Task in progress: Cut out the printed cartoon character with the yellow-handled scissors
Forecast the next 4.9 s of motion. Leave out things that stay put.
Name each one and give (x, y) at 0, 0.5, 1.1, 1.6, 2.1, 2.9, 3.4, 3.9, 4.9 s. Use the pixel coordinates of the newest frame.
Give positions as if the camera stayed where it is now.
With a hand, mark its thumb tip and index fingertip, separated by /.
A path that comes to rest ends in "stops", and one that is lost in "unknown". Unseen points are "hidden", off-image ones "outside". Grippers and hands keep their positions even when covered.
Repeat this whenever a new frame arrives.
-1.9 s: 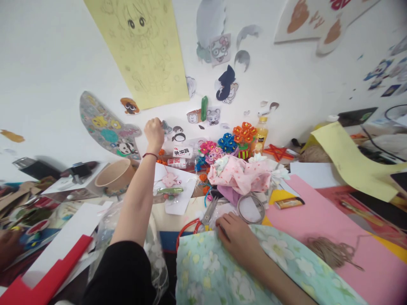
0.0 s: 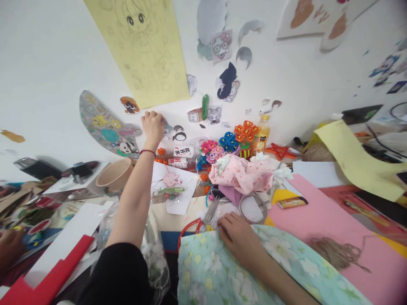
green-haired cartoon character paper cutout: (167, 128) (168, 127) (167, 129) (161, 124) (159, 124) (158, 123) hidden hidden hidden
left hand: (164, 120)/(165, 121) (173, 124)/(170, 116) (170, 127)/(168, 119) (170, 125)/(163, 121) stops

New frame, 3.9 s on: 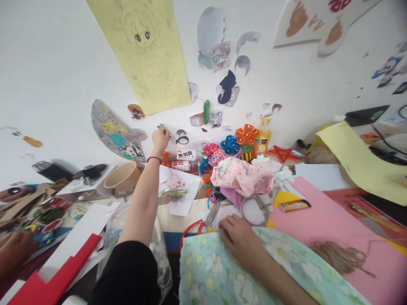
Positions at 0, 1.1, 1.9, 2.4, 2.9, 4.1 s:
green-haired cartoon character paper cutout: hidden hidden (165, 132) (165, 133) (164, 135) outside
right hand: (225, 228)/(221, 233) (224, 228)/(221, 233) (224, 229)/(221, 233) (224, 228)/(221, 233) (224, 228)/(221, 233) outside

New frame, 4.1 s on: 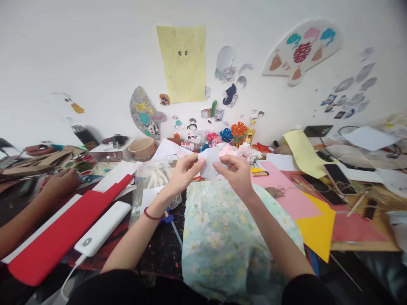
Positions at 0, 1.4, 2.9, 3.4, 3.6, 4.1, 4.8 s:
green-haired cartoon character paper cutout: (211, 162) (195, 201) (201, 195) (198, 187) (198, 188) (197, 190) (198, 191)
left hand: (208, 160)/(207, 166) (191, 191)/(190, 198) (194, 185)/(195, 189) (193, 181)/(194, 188) (192, 181)/(191, 191) (191, 183)/(190, 193) (189, 182)/(190, 194)
right hand: (214, 165)/(215, 162) (201, 200)/(205, 210) (205, 197)/(206, 195) (201, 187)/(202, 188) (200, 183)/(202, 188) (203, 190)/(202, 194) (202, 190)/(201, 192)

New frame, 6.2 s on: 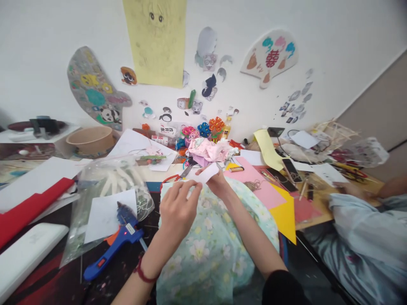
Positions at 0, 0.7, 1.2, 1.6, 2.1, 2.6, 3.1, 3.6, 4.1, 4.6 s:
green-haired cartoon character paper cutout: (207, 175) (217, 167) (199, 165) (198, 165) (194, 167) (197, 169) (194, 168) (193, 168) (195, 169) (195, 171)
left hand: (196, 188)/(202, 186) (205, 178)/(209, 174) (201, 172)/(198, 175) (198, 173)/(197, 177) (194, 169)/(188, 180) (191, 165)/(190, 170) (186, 163)/(185, 168) (187, 164)/(185, 169) (189, 167)/(186, 169) (190, 168)/(188, 169)
right hand: (206, 172)/(199, 171) (209, 163)/(203, 159) (205, 167)/(202, 163) (207, 164)/(203, 163) (202, 170)/(197, 169) (204, 173)/(198, 171) (205, 173)/(200, 174) (210, 174)/(204, 171) (207, 172)/(200, 175) (202, 175)/(201, 176)

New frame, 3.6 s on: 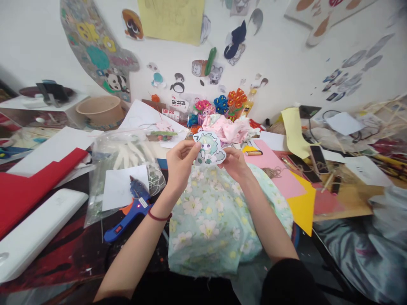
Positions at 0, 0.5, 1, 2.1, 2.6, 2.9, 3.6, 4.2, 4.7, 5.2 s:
green-haired cartoon character paper cutout: (209, 148) (211, 150) (211, 152) (210, 151) (210, 153) (210, 153) (208, 149) (224, 140) (221, 142) (220, 143)
left hand: (203, 144)/(200, 148) (205, 146)/(201, 149) (206, 148)/(203, 149) (202, 146)/(200, 150) (204, 148)/(201, 152) (204, 147)/(200, 148) (211, 212)/(212, 212) (215, 213)/(216, 213) stops
right hand: (229, 157)/(220, 153) (226, 154)/(216, 157) (220, 157)/(217, 157) (221, 154)/(217, 157) (222, 149)/(217, 155) (212, 156)/(209, 157) (211, 157)/(209, 153) (224, 147)/(222, 144) stops

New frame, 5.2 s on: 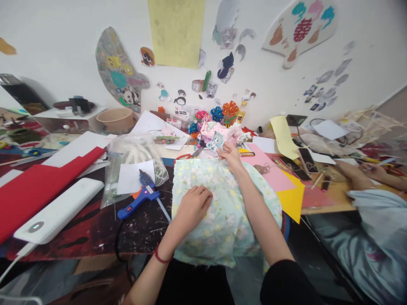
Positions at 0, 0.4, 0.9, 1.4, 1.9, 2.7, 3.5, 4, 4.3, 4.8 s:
green-haired cartoon character paper cutout: (216, 142) (214, 146) (212, 146) (224, 140) (223, 141) (224, 144) (221, 146) (215, 144) (216, 141) (222, 140)
left hand: (211, 198)/(212, 199) (210, 197)/(212, 199) (211, 197)/(212, 199) (210, 197)/(211, 199) (210, 197)/(211, 199) (210, 197)/(210, 199) (210, 197)/(210, 200) (210, 198)/(210, 197) (212, 200)/(209, 195) (199, 165)/(193, 158)
right hand: (219, 145)/(217, 144) (217, 147)/(215, 146) (215, 148)/(213, 147) (224, 143)/(222, 141) (226, 141)/(224, 141) (224, 142)/(222, 141) (223, 144)/(220, 143) (218, 145)/(215, 144) (222, 142)/(219, 141) (227, 141)/(224, 141)

